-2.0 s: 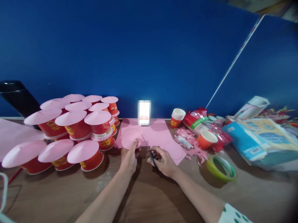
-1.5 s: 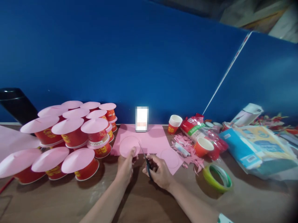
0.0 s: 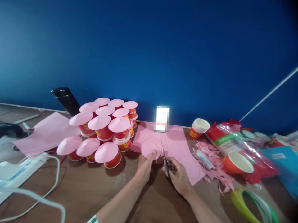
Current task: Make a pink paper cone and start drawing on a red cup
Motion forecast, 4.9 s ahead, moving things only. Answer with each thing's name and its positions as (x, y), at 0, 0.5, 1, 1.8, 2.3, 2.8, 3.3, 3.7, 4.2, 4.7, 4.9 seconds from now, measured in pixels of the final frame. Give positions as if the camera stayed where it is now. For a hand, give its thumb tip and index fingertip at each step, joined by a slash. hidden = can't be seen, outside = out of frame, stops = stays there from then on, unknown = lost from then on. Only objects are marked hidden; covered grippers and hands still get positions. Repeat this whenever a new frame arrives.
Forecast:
pink paper circle: (151, 149) (153, 149) (154, 149) (154, 150) (153, 149) (149, 148) (151, 149) (157, 152) (158, 153) stops
black-handled scissors: (166, 160) (168, 159) (169, 160) (168, 162) (169, 160) (166, 163) (169, 160) (174, 158) stops
left hand: (156, 150)/(156, 151) (158, 152)/(158, 153) (159, 153)/(159, 152) (159, 153)/(159, 149) (158, 152)/(158, 152) (155, 149)/(153, 149) (157, 151)/(155, 150) (163, 156)/(163, 156) (164, 157)/(163, 156) stops
right hand: (162, 168)/(163, 159) (164, 166)/(164, 159) (164, 164)/(165, 157) (164, 166)/(164, 158) (165, 165)/(166, 158) (162, 169)/(163, 161) (163, 167)/(165, 159) (167, 165)/(171, 152) (167, 166)/(170, 152) (167, 164)/(170, 153) (168, 163)/(171, 152)

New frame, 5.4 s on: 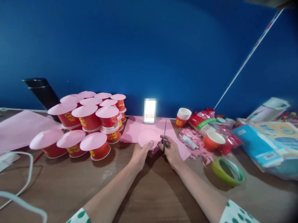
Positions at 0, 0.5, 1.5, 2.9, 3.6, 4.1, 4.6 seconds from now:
right hand: (158, 144)/(160, 137) (162, 142)/(164, 135) (164, 138)/(166, 137) (164, 138)/(165, 135) (157, 145)/(158, 140) (154, 149)/(155, 143) (154, 149)/(156, 144)

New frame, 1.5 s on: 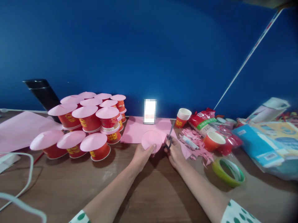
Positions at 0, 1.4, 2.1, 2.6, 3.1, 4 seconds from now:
black-handled scissors: (169, 138) (169, 138) (162, 142) (160, 144) stops
left hand: (157, 144)/(156, 144) (154, 142)/(154, 142) (152, 141)/(151, 140) stops
right hand: (164, 139)/(166, 137) (164, 138)/(165, 135) (157, 146)/(158, 141) (155, 149)/(155, 144) stops

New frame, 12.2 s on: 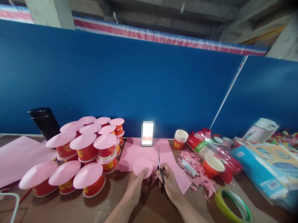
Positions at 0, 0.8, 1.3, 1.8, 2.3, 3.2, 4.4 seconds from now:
black-handled scissors: (160, 168) (160, 169) (162, 167) (159, 168) (159, 168) (160, 169) (152, 180)
right hand: (157, 170)/(160, 172) (157, 169)/(162, 174) (159, 168)/(162, 172) (156, 169)/(162, 174) (158, 169)/(161, 172) (155, 172)/(156, 167) (150, 188)/(147, 181)

